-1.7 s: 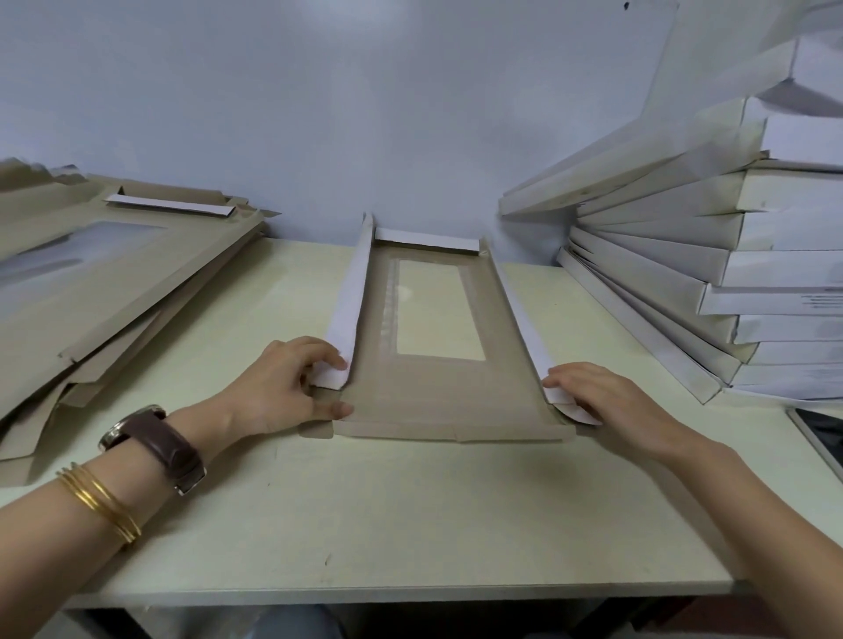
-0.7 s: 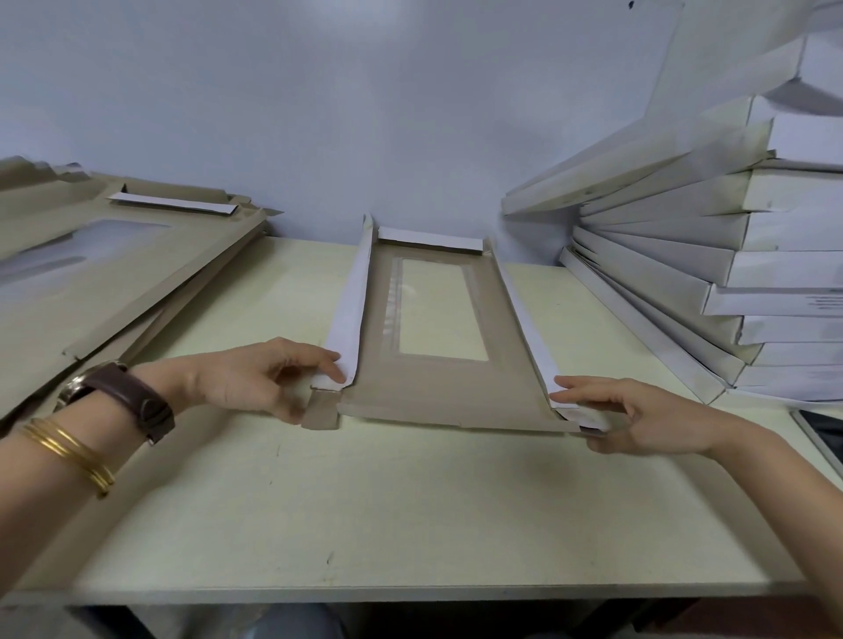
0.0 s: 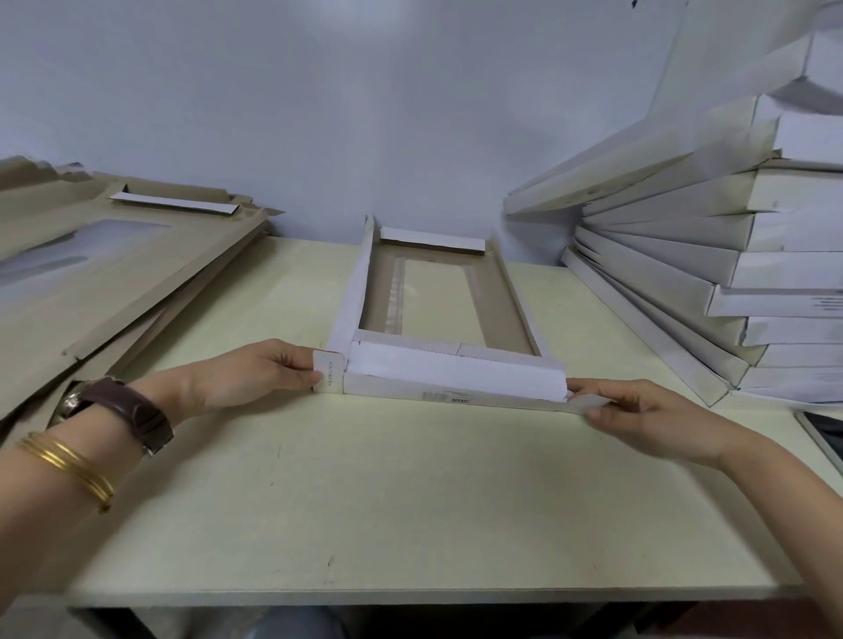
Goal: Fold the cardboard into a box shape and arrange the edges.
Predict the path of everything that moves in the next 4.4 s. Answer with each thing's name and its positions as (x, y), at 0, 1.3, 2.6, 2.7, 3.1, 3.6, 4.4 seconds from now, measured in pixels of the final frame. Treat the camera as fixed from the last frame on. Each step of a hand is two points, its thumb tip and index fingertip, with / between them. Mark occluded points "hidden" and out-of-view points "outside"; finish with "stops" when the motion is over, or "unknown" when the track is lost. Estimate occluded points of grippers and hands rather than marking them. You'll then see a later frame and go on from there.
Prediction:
left hand: (322, 381)/(353, 380) (344, 371)/(340, 382) (361, 375)/(376, 381) (353, 370)/(361, 373) (338, 395)/(368, 385) (372, 407)/(371, 378) (364, 359)/(367, 332)
right hand: (584, 414)/(557, 407) (567, 401)/(564, 410) (551, 386)/(543, 388) (558, 388)/(555, 386) (531, 415)/(539, 409) (536, 417)/(542, 401) (540, 378)/(570, 356)

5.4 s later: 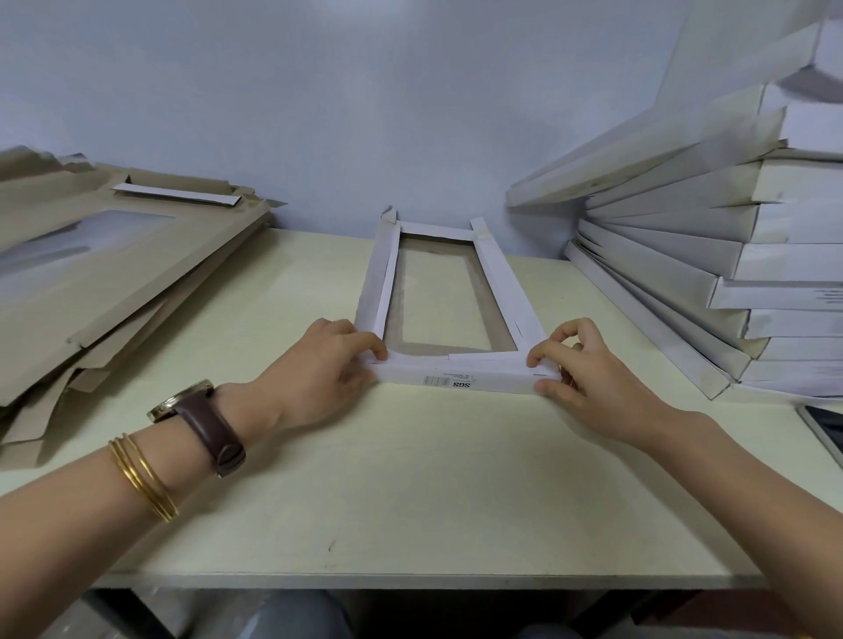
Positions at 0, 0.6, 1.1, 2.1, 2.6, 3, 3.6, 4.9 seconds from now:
left hand: (374, 369)/(386, 353) (373, 362)/(384, 355) (400, 362)/(401, 359) (436, 369)/(420, 383) (385, 367)/(370, 371) (384, 361)/(369, 370) (482, 365)/(475, 376) (477, 367)/(457, 383)
right hand: (539, 381)/(530, 368) (529, 378)/(513, 360) (529, 376)/(518, 382) (519, 376)/(512, 386) (538, 384)/(546, 393) (537, 382)/(543, 390) (546, 361)/(563, 377) (552, 366)/(544, 357)

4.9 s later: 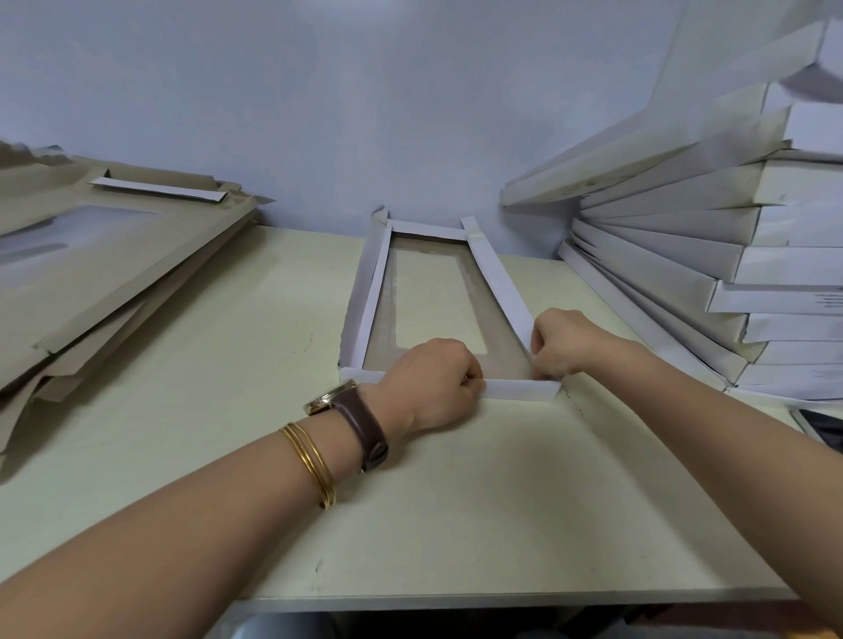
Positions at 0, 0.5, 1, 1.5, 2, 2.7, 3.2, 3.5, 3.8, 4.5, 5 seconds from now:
white and brown cardboard box lid with window: (437, 310) (438, 309) (437, 309) (437, 309) (437, 310) (438, 310) (437, 310) (437, 309) (434, 308) (406, 318) (408, 319)
left hand: (471, 371)/(451, 389) (475, 373)/(453, 390) (476, 373)/(454, 391) (481, 381)/(462, 353) (374, 360)/(350, 319) (339, 341)/(353, 344) (376, 368)/(357, 369) (405, 360)/(391, 353) (413, 369)/(428, 377) (323, 396)/(339, 394) (290, 346)/(321, 366)
right hand: (548, 370)/(539, 361) (550, 366)/(541, 370) (519, 367)/(549, 362) (485, 388)/(477, 396) (466, 379)/(473, 387) (467, 380)/(478, 384) (465, 381)/(475, 386) (464, 380)/(480, 389) (466, 387)/(480, 391) (506, 350)/(476, 351) (471, 348)/(481, 355)

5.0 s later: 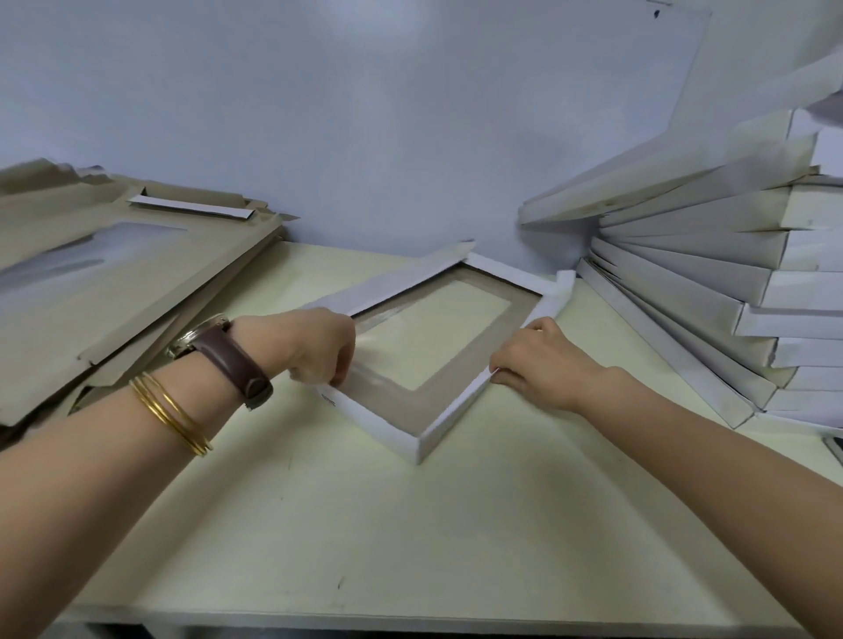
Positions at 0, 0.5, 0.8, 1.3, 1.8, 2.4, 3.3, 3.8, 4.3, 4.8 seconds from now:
white and brown cardboard box lid with window: (428, 336) (467, 331) (440, 335) (433, 333) (464, 340) (451, 336) (448, 337) (450, 339) (450, 341) (447, 326)
left hand: (314, 361)/(342, 381) (398, 371)/(409, 369) (345, 354)/(360, 357) (355, 335)/(360, 326) (415, 369)/(398, 381) (349, 348)/(357, 344) (372, 382)/(386, 394) (397, 446)/(387, 401) (395, 437)/(401, 398) (397, 394)/(401, 395)
right hand: (490, 366)/(500, 373) (431, 376)/(458, 382) (503, 387)/(515, 396) (531, 397)/(537, 404) (406, 413)/(438, 427) (541, 389)/(538, 387) (542, 399)/(507, 404) (527, 430)/(518, 416) (507, 452)/(522, 425) (536, 408)/(545, 415)

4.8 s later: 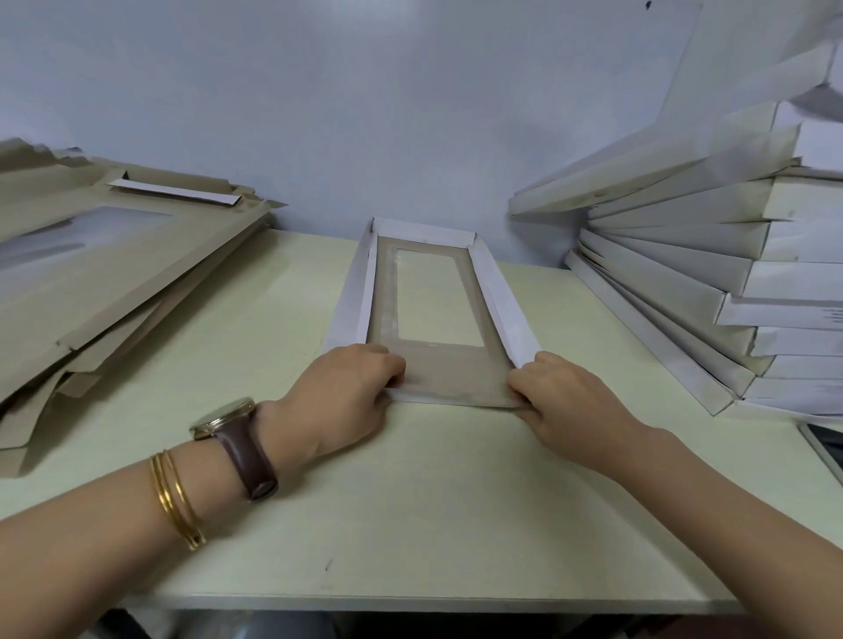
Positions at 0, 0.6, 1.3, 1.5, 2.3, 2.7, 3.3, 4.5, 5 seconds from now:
left hand: (385, 381)/(389, 383) (389, 413)/(378, 384) (387, 414)/(360, 385) (379, 415)/(363, 381) (364, 424)/(345, 373) (364, 423)/(347, 372) (364, 422)/(351, 376) (365, 422)/(342, 376) (332, 386)/(351, 377)
right hand: (523, 395)/(532, 402) (535, 419)/(541, 398) (527, 413)/(529, 391) (547, 418)/(533, 389) (561, 409)/(536, 393) (544, 394)/(547, 394) (557, 385)/(550, 387) (525, 371)/(531, 374) (516, 374)/(530, 382)

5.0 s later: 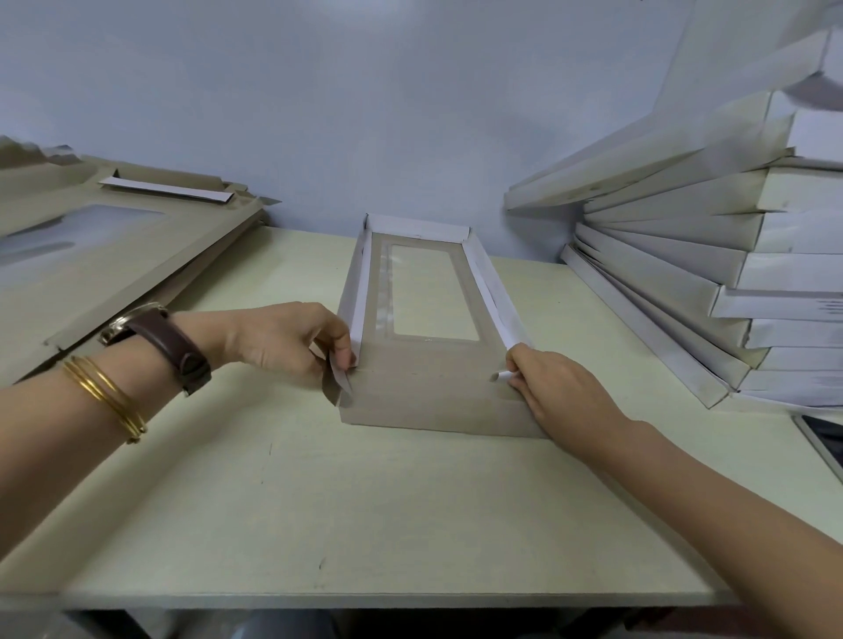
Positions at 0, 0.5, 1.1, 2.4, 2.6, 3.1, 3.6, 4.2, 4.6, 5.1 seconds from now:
white and brown cardboard box lid with window: (432, 319) (433, 320) (433, 319) (436, 314) (435, 314) (437, 311) (437, 301) (438, 299) (437, 299) (444, 301)
left hand: (325, 383)/(345, 374) (331, 382)/(340, 372) (320, 363)/(336, 360) (395, 392)/(370, 351) (382, 428)/(374, 352) (364, 374)/(368, 351) (364, 339)/(366, 330) (373, 327)/(376, 314) (389, 347)/(384, 352) (428, 354)/(423, 359)
right hand: (511, 369)/(525, 377) (518, 372)/(527, 382) (518, 373)/(525, 383) (504, 393)/(521, 378) (502, 426)/(512, 375) (541, 403)/(516, 371) (525, 355)/(520, 341) (517, 347)/(518, 320) (508, 358)/(507, 368) (445, 357)/(440, 360)

